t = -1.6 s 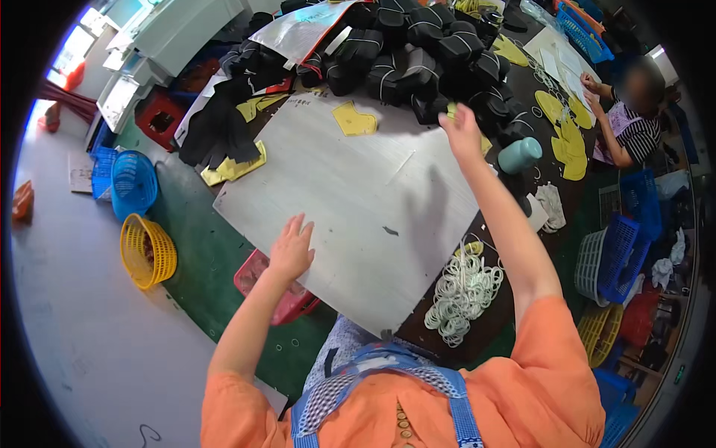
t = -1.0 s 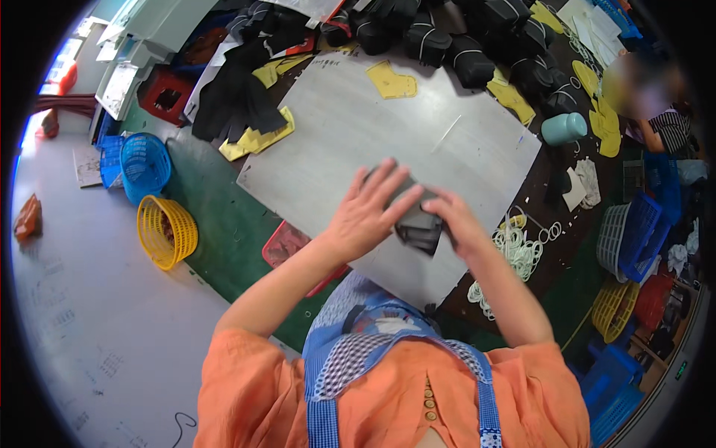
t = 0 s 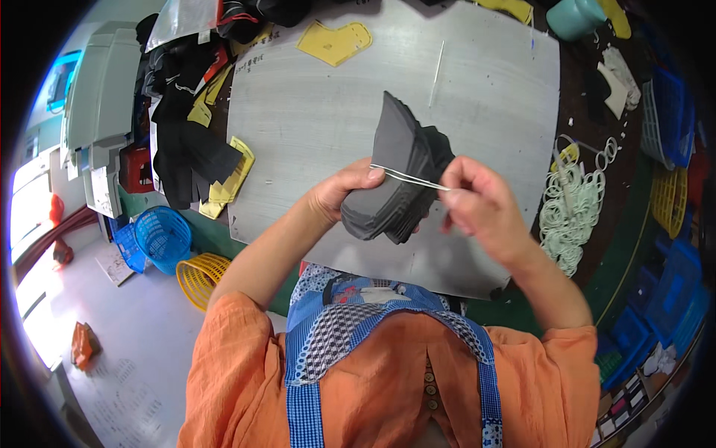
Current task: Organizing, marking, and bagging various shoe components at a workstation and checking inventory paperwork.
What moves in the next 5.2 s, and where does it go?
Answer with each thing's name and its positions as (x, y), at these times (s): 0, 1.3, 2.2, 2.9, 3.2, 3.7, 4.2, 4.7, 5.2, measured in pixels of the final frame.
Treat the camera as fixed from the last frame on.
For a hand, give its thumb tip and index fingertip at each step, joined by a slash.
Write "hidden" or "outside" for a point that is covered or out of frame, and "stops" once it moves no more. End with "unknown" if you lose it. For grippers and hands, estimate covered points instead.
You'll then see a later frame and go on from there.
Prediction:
stack of black shoe pieces: (397, 174) (319, 137) (317, 133) (345, 140) (326, 144) stops
smaller stack of black shoe pieces: hidden hidden (376, 107) (486, 98) (480, 94) (444, 126) stops
white rubber band: (412, 179) (509, 213) stops
white marking pen: (436, 73) hidden (366, 122) hidden hidden hidden hidden (259, 116) (262, 138)
long black fabric strips: (190, 155) (190, 155) (190, 155) (190, 155) (190, 155) (175, 168) (179, 140) (178, 150) (178, 161)
stack of yellow templates: (233, 170) (233, 170) (233, 170) (233, 170) (233, 170) (233, 170) (236, 159) (229, 130) (220, 161)
left hand: (383, 174)/(425, 181) (330, 148)/(336, 119) (326, 101)/(340, 94) (319, 142)/(349, 73) (287, 135)/(284, 84) (207, 149)/(203, 141) (191, 148)/(190, 137) (196, 171)/(167, 153) (214, 152)/(222, 134)
right hand: (440, 193)/(450, 202) (465, 65)/(464, 65) (340, 146)/(360, 117) (503, 114)/(512, 96) (491, 111)/(509, 91) (312, 151)/(298, 144) (264, 155)/(245, 137) (253, 135)/(253, 119) (242, 148)/(236, 140)

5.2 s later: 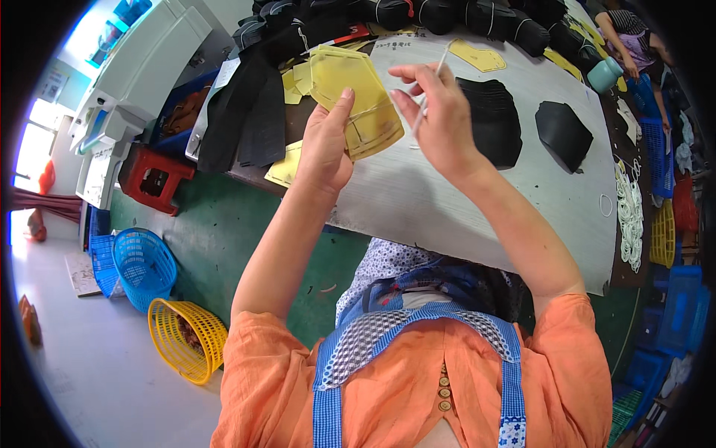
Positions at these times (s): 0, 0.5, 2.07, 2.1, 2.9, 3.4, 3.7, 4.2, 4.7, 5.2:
white marking pen: (432, 87) (434, 189) (437, 48) (441, 46) (604, 254) (544, 232) (570, 190) (497, 156) (553, 222) (601, 263)
stack of yellow templates: (356, 99) (340, 73) (391, 94) stops
yellow slotted template: hidden hidden hidden hidden (569, 195) (484, 204) (484, 202) (484, 204) (490, 205) (575, 214)
black shoe piece: hidden hidden hidden hidden (493, 156) (490, 193) hidden hidden hidden (565, 202)
left hand: (345, 88)/(355, 81) (326, 60)/(342, 63) (385, 100)/(362, 82) (380, 93)/(358, 78) (458, 176)/(482, 164) (492, 248)/(509, 217) (490, 243)/(506, 221) (486, 242)/(503, 229) (485, 231)/(496, 212) (457, 213)/(477, 163)
right hand: (396, 93)/(398, 78) (423, 194)/(424, 185) (413, 57)/(416, 49) (416, 49)/(417, 41) (598, 223)/(591, 223) (525, 214)/(526, 206) (558, 164)/(542, 160) (486, 158)/(484, 168) (531, 225)/(528, 230) (594, 242)/(594, 240)

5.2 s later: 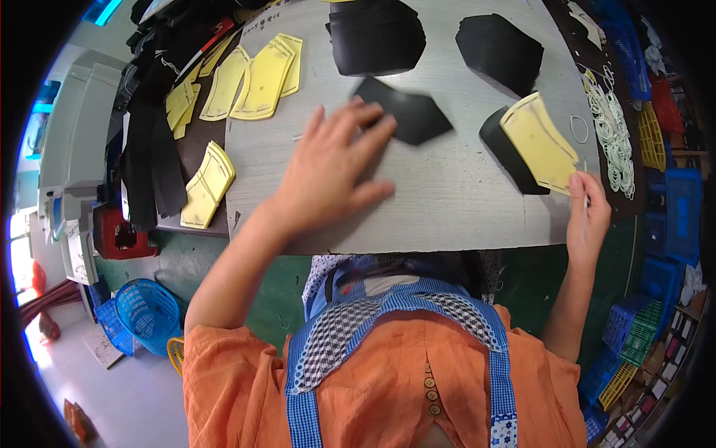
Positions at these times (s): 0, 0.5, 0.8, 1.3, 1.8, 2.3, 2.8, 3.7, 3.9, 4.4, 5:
white marking pen: (585, 199) (501, 188) (437, 119) (493, 147) (494, 194) (511, 220) (471, 126) (484, 173) (531, 196) (506, 217) (409, 119)
yellow slotted template: (540, 143) (414, 169) (412, 162) (413, 166) (438, 165) (433, 184) (416, 168) (435, 177) (473, 144) (428, 177) (411, 168)
black shoe piece: (405, 112) (413, 160) hidden hidden hidden (527, 143) (527, 143) (527, 143) (527, 143) hidden hidden
black shoe piece: hidden hidden hidden hidden hidden (406, 150) hidden hidden hidden (533, 146) (533, 146)
left hand: (383, 185)/(390, 120) (431, 216)/(445, 182) (428, 214)/(442, 185) (420, 211)/(437, 187) (414, 176)/(432, 111) (415, 236)/(431, 188) (435, 215)/(446, 185) (429, 199)/(444, 159) (414, 142)/(418, 76) (434, 237)/(450, 197) (435, 218)/(446, 194)
right hand: (572, 175)/(572, 171) (476, 176)/(484, 154) (424, 108)/(418, 118) (462, 152)/(467, 158) (475, 178)/(480, 175) (481, 196)/(484, 187) (425, 127)/(420, 134) (470, 180)/(473, 181) (505, 172)/(512, 166) (473, 193)/(476, 184) (387, 135)/(394, 132)

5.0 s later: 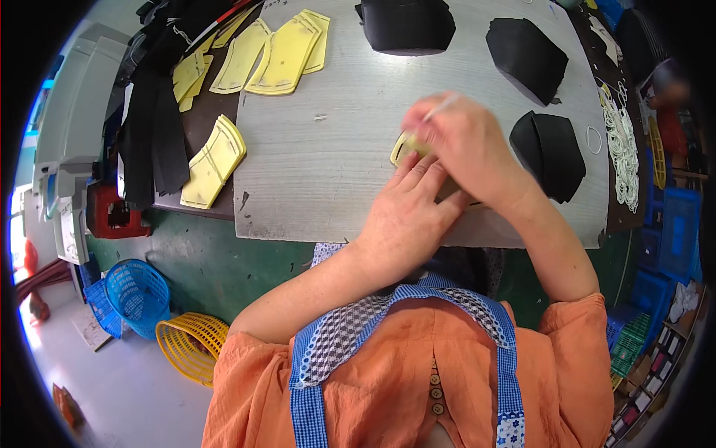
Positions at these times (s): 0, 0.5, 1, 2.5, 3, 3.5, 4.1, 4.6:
white marking pen: (436, 111) (519, 147) (518, 190) (438, 98) (501, 213) (598, 209) (519, 180) (454, 94)
yellow slotted template: (431, 160) (439, 163) (445, 158) (436, 163) (437, 161) (559, 151) (439, 164) (437, 162)
left hand: (451, 213)/(464, 190) (439, 209)/(461, 189) (444, 198)/(463, 175) (450, 219)/(461, 197) (442, 205)/(461, 184) (398, 112)/(398, 49) (452, 215)/(467, 181) (443, 212)/(463, 190)
right hand: (413, 124)/(418, 122) (482, 137)/(475, 143) (488, 194)/(486, 197) (423, 112)/(426, 116) (483, 201)/(478, 206) (587, 185)/(589, 182) (502, 167)/(509, 151) (440, 98)/(440, 108)

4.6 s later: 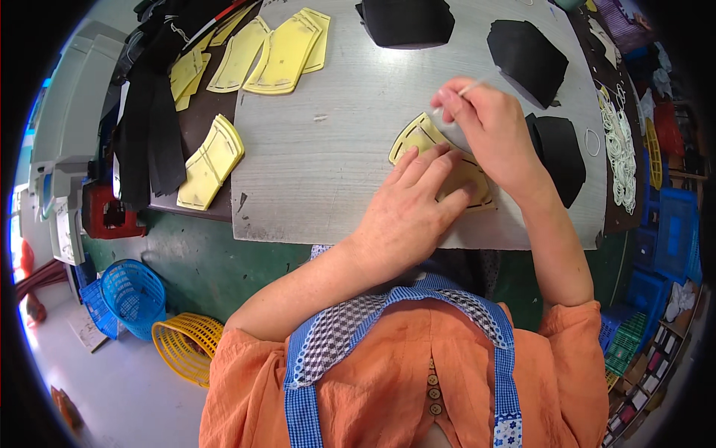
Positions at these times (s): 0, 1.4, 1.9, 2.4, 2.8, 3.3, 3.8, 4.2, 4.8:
white marking pen: (459, 94) (511, 206) (441, 109) (512, 208) (546, 178) (523, 211) (529, 143) (470, 128) (505, 214)
yellow slotted template: (440, 161) (448, 166) (436, 161) (444, 162) (491, 147) (457, 174) (442, 168) (441, 168) (470, 174)
black shoe piece: hidden (422, 147) hidden hidden hidden (568, 159) stops
black shoe piece: hidden hidden hidden hidden hidden (432, 152) (447, 166) (457, 178) (471, 193)
left hand: (445, 211)/(466, 190) (461, 222)/(480, 188) (454, 219)/(466, 197) (451, 206)/(468, 186) (447, 135)/(465, 71) (442, 229)/(464, 191) (452, 225)/(468, 198) (448, 223)/(465, 201) (461, 193)/(491, 138)
right hand: (444, 98)/(444, 107) (490, 192)/(499, 174) (422, 114)/(424, 115) (483, 204)/(480, 205) (524, 181)/(529, 177) (496, 195)/(500, 189) (487, 131)/(473, 130) (451, 135)/(449, 141) (488, 187)/(495, 177)

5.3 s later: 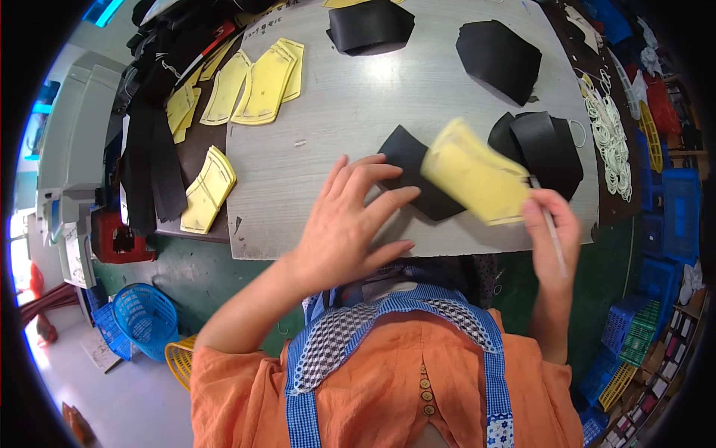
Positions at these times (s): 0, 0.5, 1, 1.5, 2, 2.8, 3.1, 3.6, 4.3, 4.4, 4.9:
white marking pen: (550, 226) (522, 157) (454, 143) (528, 191) (579, 235) (470, 144) (434, 128) (518, 198) (527, 225) (498, 224) (517, 143)
yellow slotted template: (474, 175) (421, 177) (418, 178) (443, 190) (521, 163) (414, 178) (418, 179) (436, 190) (451, 186) (427, 189) (420, 181)
black shoe piece: (416, 174) hidden hidden hidden (543, 155) (543, 155) (543, 155) (543, 155) hidden hidden hidden
black shoe piece: hidden hidden hidden hidden (424, 160) hidden hidden hidden (550, 154) stops
left hand: (397, 242)/(414, 189) (439, 226)/(453, 198) (434, 226)/(446, 207) (437, 206)/(460, 155) (393, 221)/(406, 163) (433, 236)/(448, 209) (428, 230)/(447, 213) (431, 210)/(448, 179) (406, 254)/(415, 203) (431, 249)/(446, 208) (434, 231)/(452, 206)
right hand: (525, 204)/(523, 197) (505, 140)/(498, 131) (437, 147)/(437, 153) (475, 187)/(478, 178) (559, 200)/(555, 196) (432, 145)/(427, 146) (418, 135)/(418, 141) (480, 206)/(480, 205) (501, 202)/(505, 195) (474, 200)/(478, 193) (502, 137)/(492, 138)

